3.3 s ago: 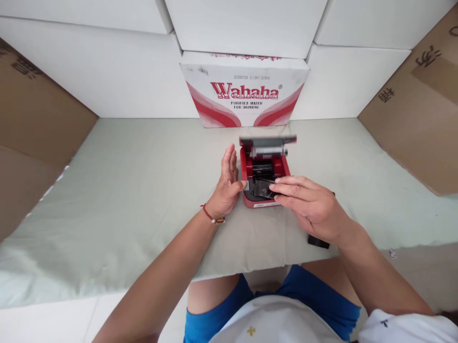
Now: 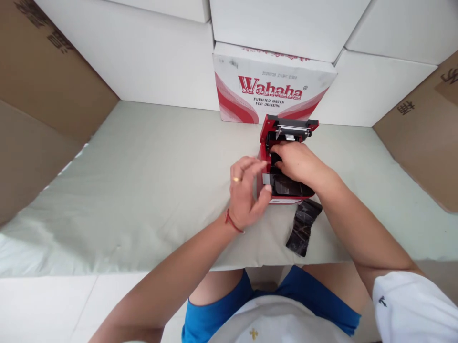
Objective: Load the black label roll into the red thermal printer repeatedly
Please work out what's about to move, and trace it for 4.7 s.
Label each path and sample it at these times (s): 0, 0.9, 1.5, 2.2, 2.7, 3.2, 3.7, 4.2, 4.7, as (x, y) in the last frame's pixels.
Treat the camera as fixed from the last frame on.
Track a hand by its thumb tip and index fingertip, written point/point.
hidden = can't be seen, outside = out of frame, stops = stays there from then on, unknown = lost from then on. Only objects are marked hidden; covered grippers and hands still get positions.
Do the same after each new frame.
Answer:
red and black thermal printer: (283, 170) (287, 166) (282, 166) (285, 167) (284, 159) (287, 164) (288, 166) (289, 167) (286, 170)
black label roll: (277, 164) (287, 186) (284, 186) (289, 185) (288, 161) (276, 166) (284, 174) (279, 173) (282, 158)
left hand: (267, 185)/(268, 164) (279, 199)/(299, 201) (278, 200)/(299, 203) (263, 177)/(252, 138) (268, 180)/(256, 143) (269, 180)/(262, 147) stops
right hand: (279, 162)/(270, 157) (308, 158)/(299, 164) (304, 181)/(305, 190) (307, 190)/(306, 202) (289, 182)/(285, 191) (282, 160)/(277, 163) (308, 158)/(298, 155) (288, 167)/(284, 167) (292, 158)/(288, 155)

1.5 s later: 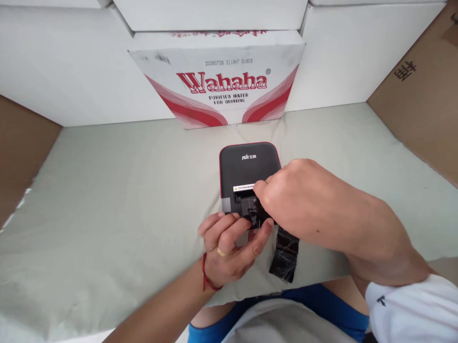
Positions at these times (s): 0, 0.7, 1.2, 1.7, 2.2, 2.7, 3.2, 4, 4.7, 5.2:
red and black thermal printer: (250, 181) (251, 184) (248, 175) (252, 181) (253, 185) (253, 186) (251, 190) (254, 190) (254, 183) (254, 181)
black label roll: (286, 251) (286, 251) (286, 251) (286, 251) (286, 251) (286, 251) (286, 251) (286, 251) (308, 203) (247, 183)
black label roll: (252, 210) (250, 214) (250, 180) (247, 179) (253, 191) (253, 186) (248, 172) (323, 220) (321, 258) (321, 258)
left hand: (250, 224)/(273, 229) (226, 202)/(207, 154) (231, 206)/(216, 157) (232, 206)/(225, 160) (232, 203)/(224, 161) (231, 202)/(225, 161) (231, 203)/(225, 161) (229, 198)/(225, 164) (221, 190)/(225, 168) (223, 191)/(224, 168)
right hand: (275, 201)/(277, 213) (280, 212)/(281, 228) (256, 205)/(253, 217) (255, 170)/(251, 172) (277, 170)/(267, 165) (263, 176)/(260, 176) (260, 170)/(259, 163) (323, 200)/(314, 195) (305, 213)/(279, 198) (253, 170)/(248, 176)

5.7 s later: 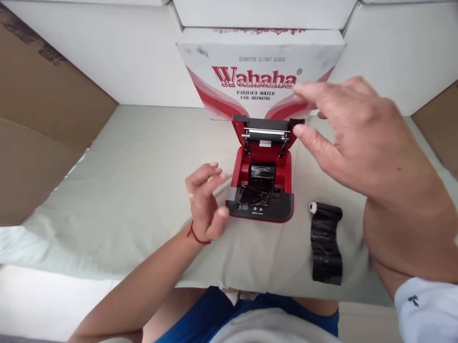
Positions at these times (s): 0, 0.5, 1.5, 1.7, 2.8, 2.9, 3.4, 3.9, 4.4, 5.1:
black label roll: (262, 178) (260, 181) (258, 199) (256, 205) (257, 178) (257, 178) (305, 236) (282, 258) stops
black label roll: (326, 229) (326, 229) (326, 229) (326, 229) (326, 229) (326, 229) (326, 229) (327, 222) (315, 214) (325, 204)
right hand: (300, 126)/(285, 104) (298, 153)/(275, 146) (285, 191)/(274, 188) (287, 214)/(264, 203) (271, 171)/(269, 174) (268, 171)/(266, 174) (318, 232)/(313, 227) (332, 214)/(322, 202) (307, 200)/(299, 188) (326, 200)/(321, 183)

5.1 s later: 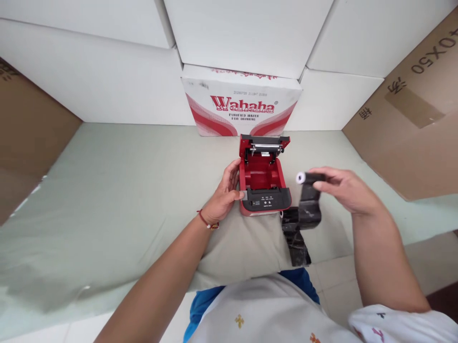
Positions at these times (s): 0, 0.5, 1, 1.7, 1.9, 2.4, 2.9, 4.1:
black label roll: (311, 189) (264, 179) (257, 175) (257, 175) (259, 177) (264, 197) (263, 197) (259, 176)
left hand: (246, 194)/(241, 160) (246, 195)/(241, 161) (243, 192)/(239, 163) (258, 209)/(264, 187) (259, 208)/(270, 191) (257, 212)/(269, 203) (255, 210)/(266, 207) (246, 192)/(229, 157)
right hand: (311, 185)/(304, 177) (263, 174)/(258, 164) (266, 171)/(257, 169) (281, 141)/(276, 129) (280, 147)/(274, 139) (280, 182)/(270, 181) (278, 187)/(268, 188) (267, 199)/(265, 200)

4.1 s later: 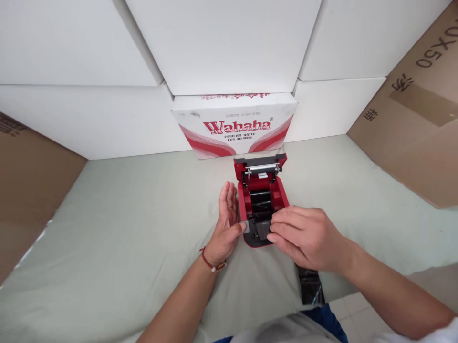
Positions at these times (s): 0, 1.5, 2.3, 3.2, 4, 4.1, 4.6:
red and black thermal printer: (261, 200) (266, 205) (267, 203) (266, 203) stops
black label roll: (310, 285) (310, 285) (264, 200) (262, 207) (266, 226) stops
black label roll: (261, 205) (329, 252) (336, 273) stops
left hand: (249, 222)/(228, 182) (248, 222)/(241, 185) (249, 223)/(242, 186) (272, 248)/(283, 238) (280, 254)/(292, 245) stops
right hand: (272, 234)/(270, 232) (310, 230)/(301, 227) (269, 199)/(260, 191) (274, 168)/(268, 152) (293, 208)/(271, 194) (295, 213)/(273, 200) (286, 216)/(278, 217)

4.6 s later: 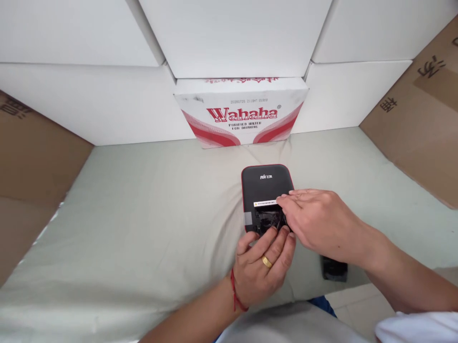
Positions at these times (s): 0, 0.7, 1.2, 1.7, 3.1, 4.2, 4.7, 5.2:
black label roll: (269, 220) (268, 220) (264, 198) (260, 196) (301, 257) stops
black label roll: (334, 269) (334, 269) (334, 269) (334, 269) (357, 225) (264, 197) (267, 217) (269, 217)
left hand: (282, 249)/(293, 237) (251, 213)/(235, 166) (250, 213)/(238, 172) (251, 214)/(241, 172) (249, 211)/(243, 174) (273, 247)/(292, 234) (270, 244)/(289, 233) (261, 238)/(271, 221)
right hand: (289, 209)/(280, 209) (306, 241)/(282, 239) (291, 227)/(272, 220) (268, 189)/(264, 193) (356, 232)/(339, 217) (279, 164)/(269, 161) (291, 201)/(276, 199) (293, 210)/(280, 209)

